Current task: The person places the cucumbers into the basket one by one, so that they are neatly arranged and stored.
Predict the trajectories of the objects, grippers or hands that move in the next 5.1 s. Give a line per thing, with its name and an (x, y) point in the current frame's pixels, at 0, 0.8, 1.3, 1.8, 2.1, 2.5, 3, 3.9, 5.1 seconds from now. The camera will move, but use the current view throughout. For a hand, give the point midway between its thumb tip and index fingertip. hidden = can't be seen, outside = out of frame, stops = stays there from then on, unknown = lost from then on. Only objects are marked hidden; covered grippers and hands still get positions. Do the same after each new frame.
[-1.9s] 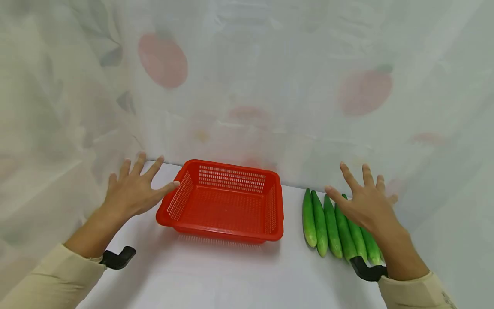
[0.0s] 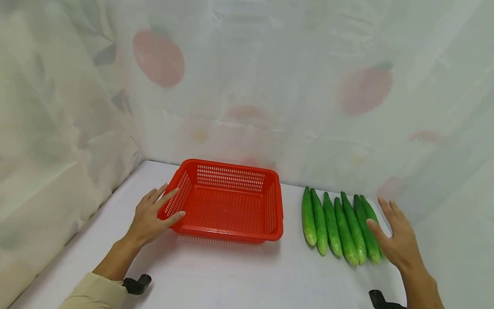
green cucumber with a pale end: (373, 223) (373, 223) (373, 223) (373, 223) (373, 223) (374, 224) (373, 223) (382, 215) (331, 186)
right hand: (372, 210) (380, 222) (382, 227) (380, 234) (379, 237) (380, 240) (384, 242) (397, 239) (360, 207)

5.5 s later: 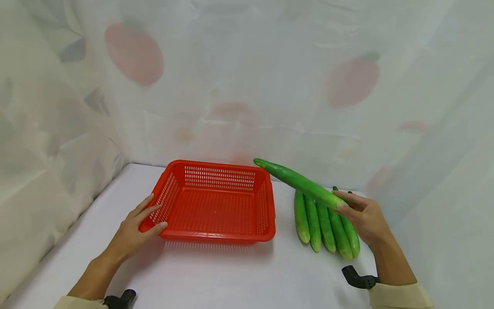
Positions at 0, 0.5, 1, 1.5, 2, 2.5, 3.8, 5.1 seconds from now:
green cucumber with a pale end: (302, 184) (278, 188) (260, 193) (239, 199) (223, 209) (217, 223) (208, 229) (210, 230)
right hand: (332, 201) (307, 199) (287, 201) (266, 203) (247, 208) (235, 217) (230, 230) (234, 204)

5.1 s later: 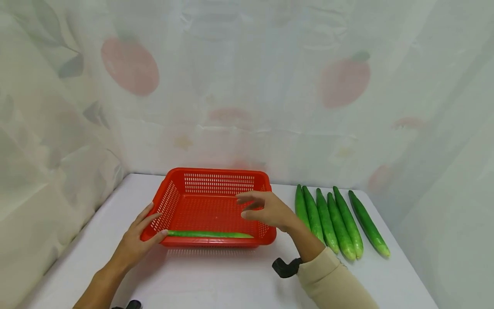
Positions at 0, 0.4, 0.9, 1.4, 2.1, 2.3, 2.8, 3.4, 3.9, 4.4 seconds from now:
right hand: (233, 207) (245, 202) (263, 198) (292, 198) (327, 200) (338, 201) (358, 204) (373, 208) (377, 216) (379, 224)

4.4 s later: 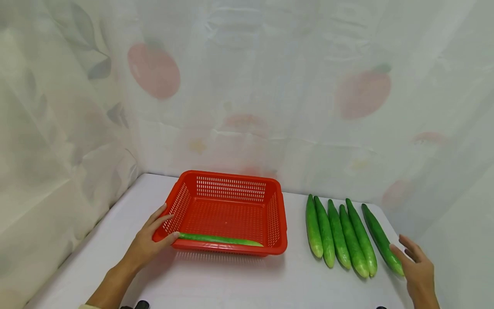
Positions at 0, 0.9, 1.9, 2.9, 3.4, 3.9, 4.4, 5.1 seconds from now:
dark green cucumber: (382, 240) (382, 239) (387, 234) (385, 222) (375, 211) (357, 203) (330, 200) (292, 202)
right hand: (395, 239) (387, 249) (399, 248) (401, 234) (393, 225) (379, 219) (356, 214) (315, 210)

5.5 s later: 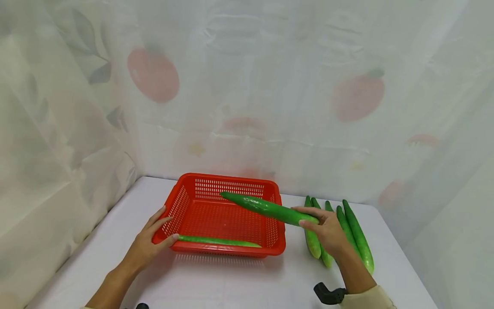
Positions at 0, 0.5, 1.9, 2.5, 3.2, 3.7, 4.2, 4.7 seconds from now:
dark green cucumber: (270, 209) (250, 218) (229, 237) (229, 239) (224, 241) stops
right hand: (292, 216) (271, 223) (242, 236) (240, 238) (241, 232) (251, 224) (265, 217) (291, 213)

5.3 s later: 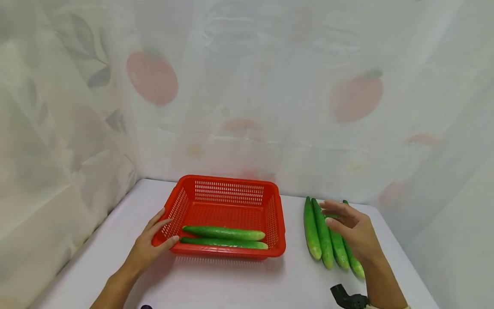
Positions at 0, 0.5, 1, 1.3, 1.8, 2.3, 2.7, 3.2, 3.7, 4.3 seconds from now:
long green cucumber: (346, 203) (346, 203) (346, 203) (346, 203) (346, 203) (346, 203) (355, 235) (356, 234) (358, 234) (367, 226)
right hand: (322, 213) (344, 215) (360, 222) (365, 228) (366, 236) (365, 244) (364, 251) (374, 253) (375, 253) (389, 243)

